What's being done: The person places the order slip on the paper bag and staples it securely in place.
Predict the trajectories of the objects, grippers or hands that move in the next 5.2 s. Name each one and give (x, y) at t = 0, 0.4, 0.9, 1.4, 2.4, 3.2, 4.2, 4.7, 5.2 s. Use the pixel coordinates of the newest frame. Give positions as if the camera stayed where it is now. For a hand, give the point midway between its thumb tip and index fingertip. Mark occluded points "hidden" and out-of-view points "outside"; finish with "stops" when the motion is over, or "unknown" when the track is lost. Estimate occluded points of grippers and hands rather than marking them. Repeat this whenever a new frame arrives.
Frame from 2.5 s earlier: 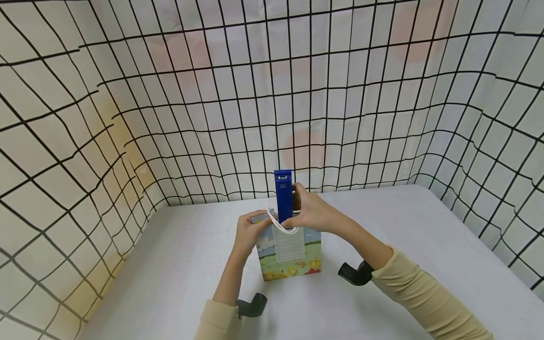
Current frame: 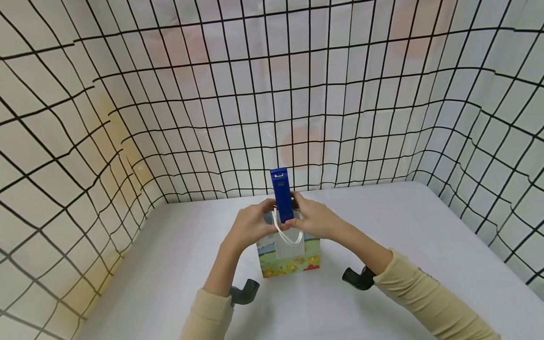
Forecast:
blue stapler: (283, 195) (283, 195) (282, 194) (284, 194) (301, 177) (340, 177) (357, 208) (360, 227) (367, 249)
left hand: (288, 214) (288, 212) (288, 212) (291, 213) (290, 210) (281, 204) (255, 210) (249, 218) (246, 225)
right hand: (288, 207) (288, 207) (288, 206) (290, 208) (301, 190) (339, 177) (366, 200) (370, 219) (377, 246)

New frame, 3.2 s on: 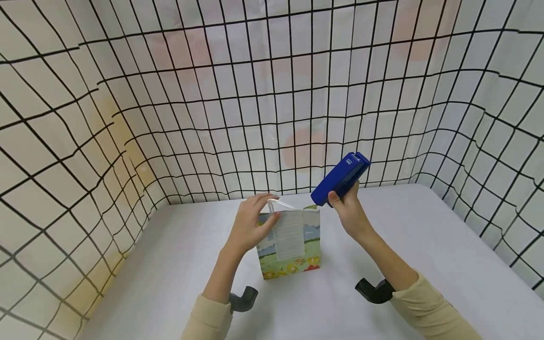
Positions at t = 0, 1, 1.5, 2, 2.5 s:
blue stapler: (342, 179) (359, 210) (362, 229) (369, 251) (379, 264)
left hand: (283, 206) (257, 211) (250, 220) (248, 227) (244, 231)
right hand: (341, 179) (368, 202) (373, 221) (379, 248) (390, 268)

